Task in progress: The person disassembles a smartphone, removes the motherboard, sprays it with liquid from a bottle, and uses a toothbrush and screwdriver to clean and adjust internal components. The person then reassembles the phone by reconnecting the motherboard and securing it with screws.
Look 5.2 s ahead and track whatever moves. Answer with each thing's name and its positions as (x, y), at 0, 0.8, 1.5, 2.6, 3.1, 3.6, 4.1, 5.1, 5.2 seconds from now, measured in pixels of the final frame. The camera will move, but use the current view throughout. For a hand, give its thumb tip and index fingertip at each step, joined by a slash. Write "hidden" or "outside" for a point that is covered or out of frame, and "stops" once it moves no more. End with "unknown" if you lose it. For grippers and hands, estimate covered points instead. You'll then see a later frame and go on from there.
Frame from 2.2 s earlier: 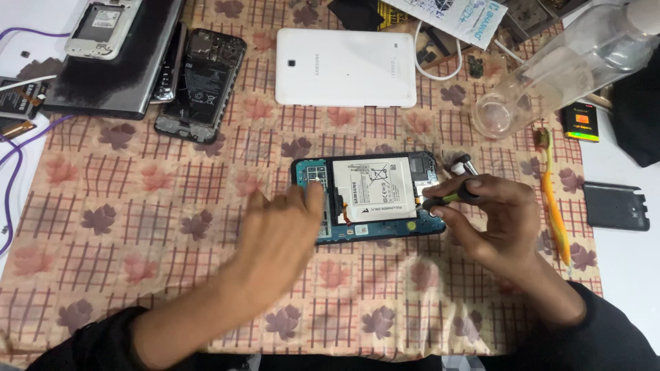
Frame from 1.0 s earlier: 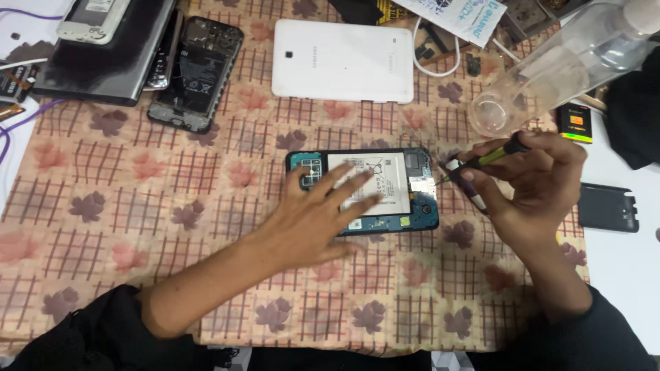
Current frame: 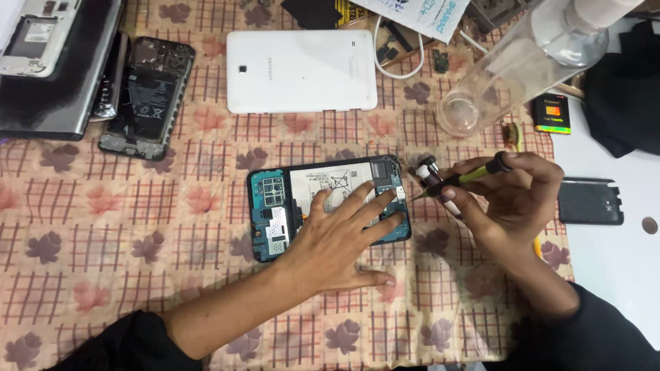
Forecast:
black and green precision screwdriver: (466, 177) (457, 185) (454, 186) (444, 186) (444, 186) (438, 181) (445, 178) (442, 179) (449, 176)
right hand: (453, 193)/(507, 158) (442, 199)/(493, 168) (440, 199)/(485, 171) (437, 194)/(471, 169) (445, 196)/(474, 171) (428, 206)/(463, 173) (435, 187)/(479, 159) (437, 194)/(477, 163) (449, 187)/(484, 152)

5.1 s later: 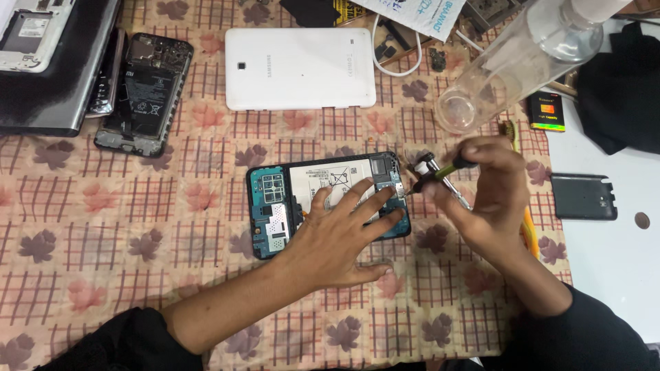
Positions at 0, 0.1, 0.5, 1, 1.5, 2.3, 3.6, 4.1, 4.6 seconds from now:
left hand: (382, 274)/(393, 214) (382, 274)/(393, 213) (382, 273)/(392, 213) (381, 274)/(393, 213) (382, 272)/(394, 211) (381, 272)/(391, 214) (382, 271)/(392, 213) (380, 267)/(391, 211) (375, 244)/(363, 188)
right hand: (434, 189)/(473, 156) (445, 181)/(480, 145) (450, 187)/(480, 160) (447, 183)/(493, 146) (439, 188)/(471, 153) (423, 199)/(459, 167) (434, 189)/(475, 157) (431, 191)/(470, 159) (437, 188)/(488, 160)

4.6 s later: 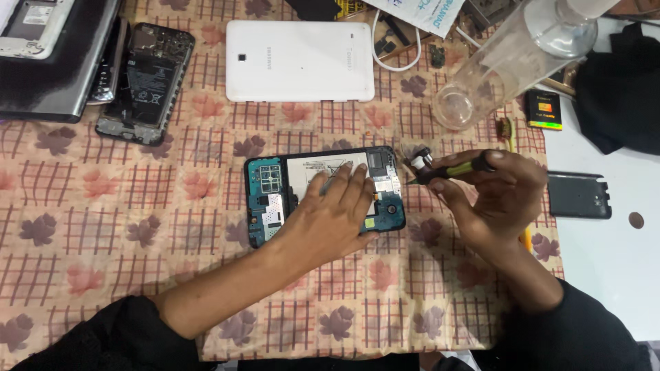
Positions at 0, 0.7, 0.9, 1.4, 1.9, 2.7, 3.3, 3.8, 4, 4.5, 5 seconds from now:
black and green precision screwdriver: (452, 171) (441, 179) (446, 189) (454, 196) (483, 203) (463, 169) (448, 178) stops
left hand: (374, 236)/(363, 180) (376, 235)/(363, 181) (379, 235)/(365, 180) (381, 234)/(367, 180) (379, 235)/(366, 180) (379, 268)/(387, 203) stops
right hand: (437, 181)/(489, 152) (429, 189)/(481, 152) (433, 190)/(432, 173) (436, 185)/(420, 184) (475, 168)/(453, 187) (459, 170)/(497, 155) (461, 174)/(493, 168) (460, 171)/(493, 165) (455, 175)/(488, 166) (460, 172)/(490, 168) (452, 177)/(488, 171)

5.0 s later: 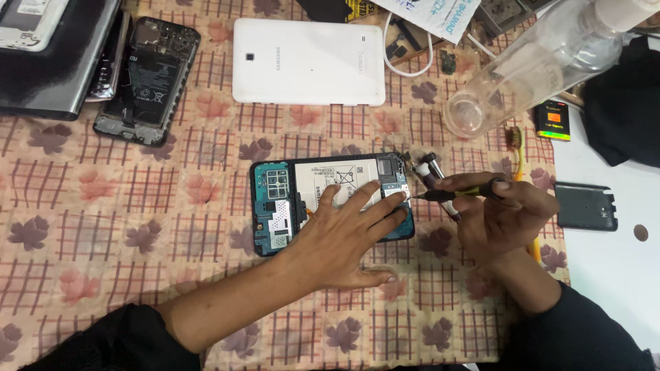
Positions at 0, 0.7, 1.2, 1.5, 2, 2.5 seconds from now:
black and green precision screwdriver: (457, 193) (458, 194) (453, 191) (449, 178) (457, 181) (450, 182)
right hand: (464, 191)/(503, 189) (461, 193)/(505, 188) (454, 187)/(504, 178) (434, 196)/(481, 163) (462, 190)/(495, 161) (438, 199)/(484, 169)

